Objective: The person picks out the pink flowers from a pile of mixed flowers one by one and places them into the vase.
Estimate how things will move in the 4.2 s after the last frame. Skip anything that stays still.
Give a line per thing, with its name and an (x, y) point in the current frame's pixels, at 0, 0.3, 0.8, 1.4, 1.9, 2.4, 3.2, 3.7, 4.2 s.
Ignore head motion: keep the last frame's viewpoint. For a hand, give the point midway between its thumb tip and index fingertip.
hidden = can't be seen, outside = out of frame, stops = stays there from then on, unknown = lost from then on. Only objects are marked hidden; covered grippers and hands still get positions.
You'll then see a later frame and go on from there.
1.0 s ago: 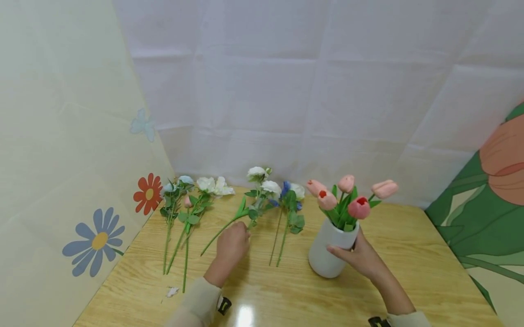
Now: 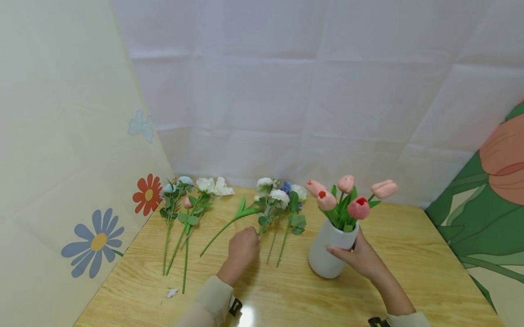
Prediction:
left hand: (267, 241) (267, 243) (272, 247) (261, 239) (236, 236) (209, 236) (190, 240) (188, 244) (189, 245)

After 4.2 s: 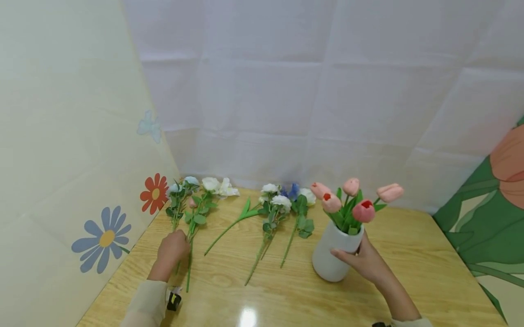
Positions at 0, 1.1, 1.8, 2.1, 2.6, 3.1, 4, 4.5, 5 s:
single white rose: (195, 219) (230, 219) stops
pink tulip: (192, 240) (192, 240) (192, 240) (192, 240) (192, 240) (195, 227) (196, 229) stops
left hand: (193, 244) (226, 237) (234, 242) (227, 238) (211, 235) (206, 240) stops

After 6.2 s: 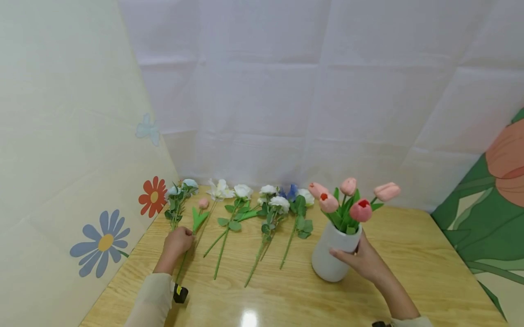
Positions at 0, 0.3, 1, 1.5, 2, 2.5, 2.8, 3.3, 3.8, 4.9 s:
pink tulip: (193, 234) (191, 230) (195, 219) (204, 211) (215, 206) (226, 201) (234, 199) (250, 196) (271, 193) (318, 178)
left hand: (203, 236) (202, 234) (207, 223) (216, 215) (228, 209) (240, 208) (247, 206) (267, 205) (288, 204) (338, 193)

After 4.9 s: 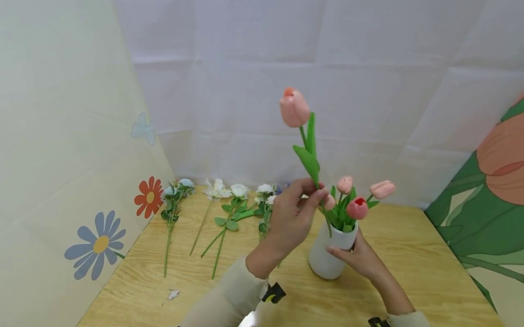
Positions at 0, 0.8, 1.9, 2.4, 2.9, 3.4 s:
pink tulip: (316, 177) (342, 184) (354, 194) (353, 200) (343, 209) hidden
left hand: (335, 191) (356, 199) (365, 208) (364, 214) (357, 223) unknown

